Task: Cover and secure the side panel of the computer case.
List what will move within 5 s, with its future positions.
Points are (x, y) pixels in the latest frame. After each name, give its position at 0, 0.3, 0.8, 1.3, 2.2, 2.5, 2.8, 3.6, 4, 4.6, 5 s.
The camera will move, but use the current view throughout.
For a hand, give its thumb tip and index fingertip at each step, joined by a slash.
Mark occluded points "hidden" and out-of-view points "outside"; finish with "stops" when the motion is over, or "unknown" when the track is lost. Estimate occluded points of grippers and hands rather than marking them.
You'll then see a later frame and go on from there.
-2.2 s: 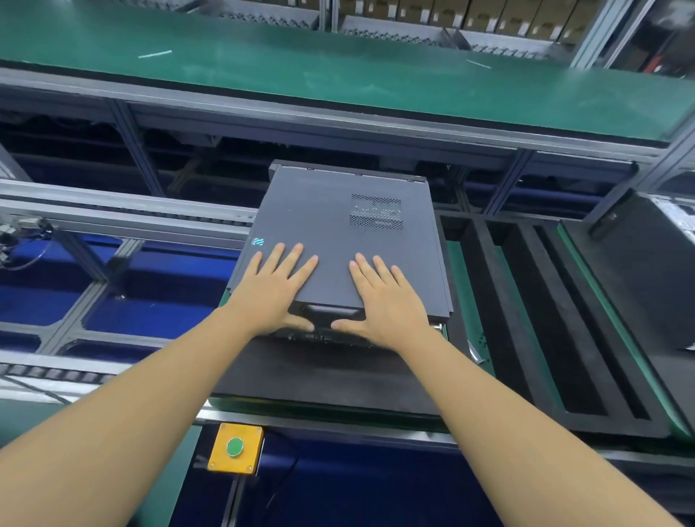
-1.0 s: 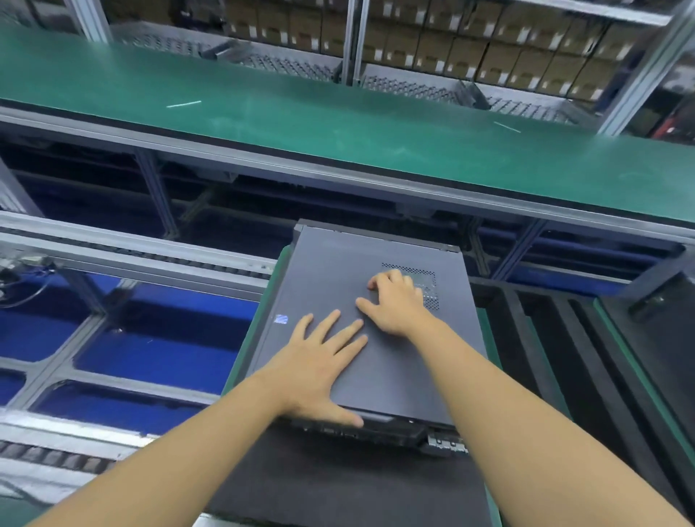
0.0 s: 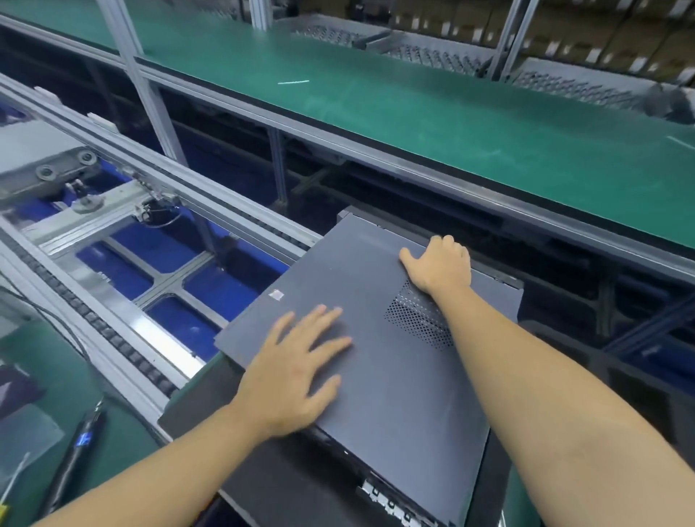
dark gray computer side panel: (380, 348) (381, 347) (382, 347) (378, 347) (379, 306) stops
black electric screwdriver: (74, 456) (74, 456) (74, 456) (74, 456) (74, 456) (74, 456) (67, 483) (171, 404) outside outside outside
left hand: (339, 380)/(350, 338) (350, 453)/(366, 363) (352, 452)/(371, 361) (349, 457)/(372, 359) (127, 335)/(131, 363) (15, 417)/(27, 429) outside (185, 357)/(164, 400) outside outside outside
right hand: (407, 248)/(434, 247) (407, 248)/(435, 248) (405, 246)/(434, 248) (409, 250)/(437, 242) (136, 341)/(147, 354) (20, 456)/(39, 459) (23, 496)/(91, 464) (117, 442)/(163, 397) outside outside outside

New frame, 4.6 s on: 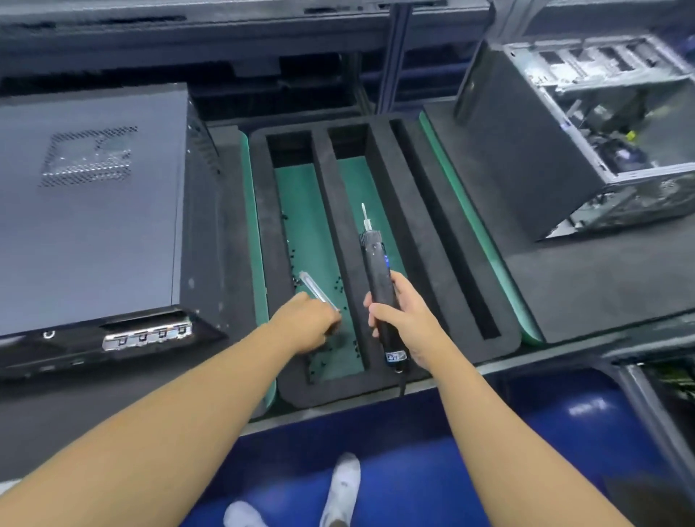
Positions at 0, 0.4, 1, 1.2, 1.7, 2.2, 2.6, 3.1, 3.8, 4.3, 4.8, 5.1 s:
black electric screwdriver: (383, 297) (382, 303) (384, 302) (375, 284) (304, 335) (144, 457) (81, 508) outside outside outside (129, 489) (182, 498)
small black screw: hidden hidden (347, 288) (317, 250) (204, 203) (42, 269) outside outside outside outside (25, 331) (107, 351)
left hand: (321, 330)/(330, 327) (322, 348)/(325, 335) (344, 288)/(346, 293) (315, 249)/(321, 251) (186, 186)/(216, 203) (33, 248)/(56, 270) outside outside outside outside/(2, 337) (74, 324)/(77, 292) (127, 309)/(140, 256)
right hand: (368, 308)/(367, 285) (369, 310)/(366, 293) (368, 307)/(365, 283) (357, 295)/(353, 268) (286, 387)/(271, 308) outside/(101, 425) outside/(45, 456) outside outside outside/(9, 452) (101, 516)/(75, 436) outside/(153, 433)

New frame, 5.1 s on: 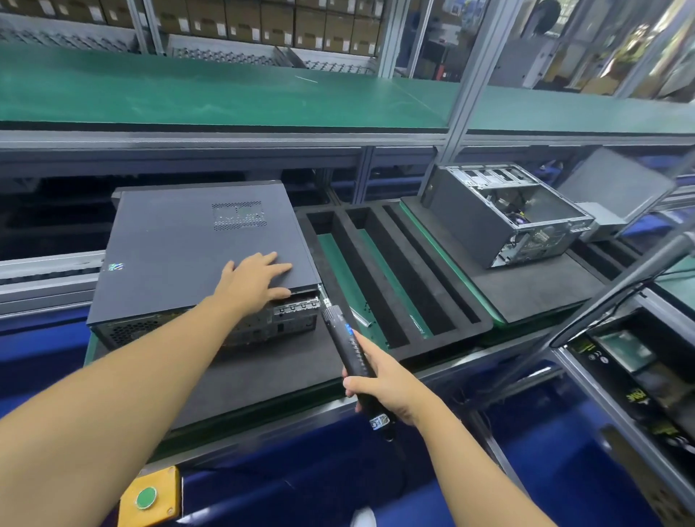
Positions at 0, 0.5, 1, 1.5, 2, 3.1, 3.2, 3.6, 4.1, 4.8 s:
black electric screwdriver: (355, 365) (346, 370) (342, 364) (341, 364) (337, 360) (351, 354) (361, 343) (426, 312) (426, 301) (416, 303)
small black screw: (320, 286) (311, 293) (307, 289) (308, 290) (306, 288) hidden hidden hidden hidden hidden
left hand: (290, 288)/(290, 263) (289, 287)/(290, 264) (292, 289)/(292, 266) (292, 288)/(292, 264) (293, 288)/(293, 265) (294, 287)/(292, 266) (298, 283)/(294, 268) (372, 280)/(376, 281) (377, 336)/(378, 335) (388, 342)/(381, 343)
right hand: (342, 382)/(341, 328) (334, 387)/(336, 333) (330, 380)/(333, 329) (325, 377)/(332, 324) (319, 368)/(336, 317) (327, 367)/(338, 314) (339, 356)/(352, 305) (410, 320)/(419, 285) (412, 305)/(422, 278) (404, 306)/(409, 282)

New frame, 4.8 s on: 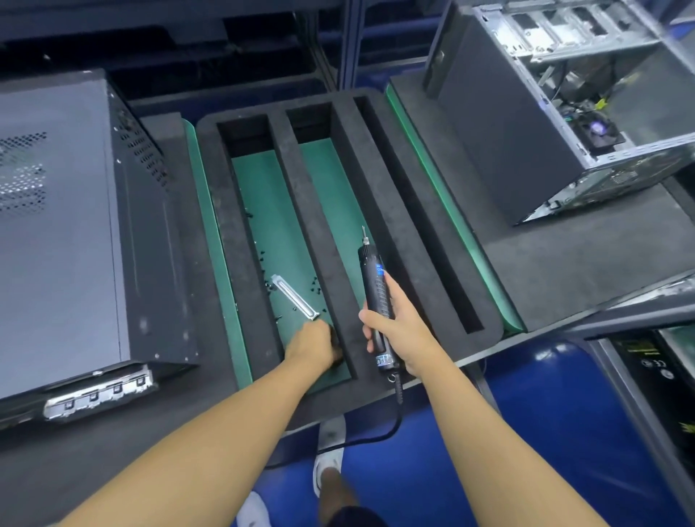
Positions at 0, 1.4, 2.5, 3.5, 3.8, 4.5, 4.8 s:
black electric screwdriver: (378, 308) outside outside outside outside outside outside
small black screw: hidden (10, 354) outside outside outside outside outside
left hand: (339, 349)/(328, 351) outside/(35, 343) outside outside outside outside outside
right hand: (357, 314)/(372, 266) outside/(61, 508) outside outside outside outside outside

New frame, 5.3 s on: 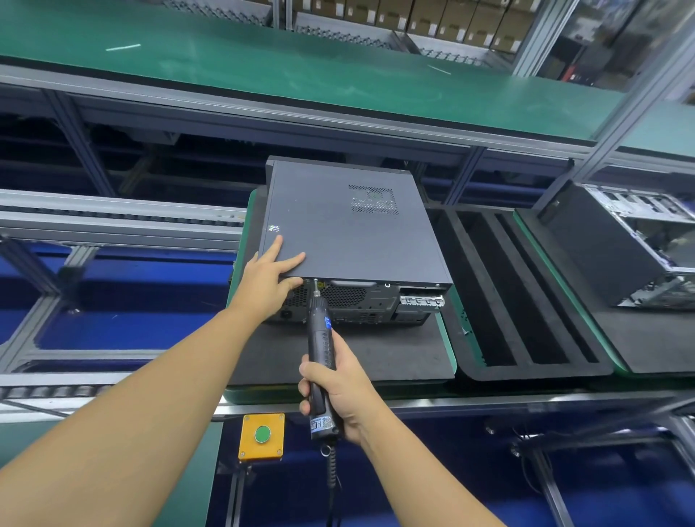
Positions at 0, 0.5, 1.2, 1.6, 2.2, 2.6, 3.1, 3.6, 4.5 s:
black electric screwdriver: (321, 364) (321, 367) (343, 385) (298, 401) (128, 504) (134, 502) (139, 496) stops
left hand: (298, 277)/(302, 252) (298, 279)/(302, 252) (319, 279)/(300, 252) (217, 323)/(220, 309) outside (118, 502)/(117, 486) (155, 454)/(160, 457) (235, 454)/(236, 447) (224, 459)/(223, 452)
right hand: (294, 373)/(301, 333) (295, 379)/(316, 317) (315, 399)/(334, 331) (279, 425)/(288, 348) (115, 514)/(129, 483) (127, 509)/(143, 483) (181, 462)/(183, 445) (285, 453)/(267, 432) (281, 445)/(273, 433)

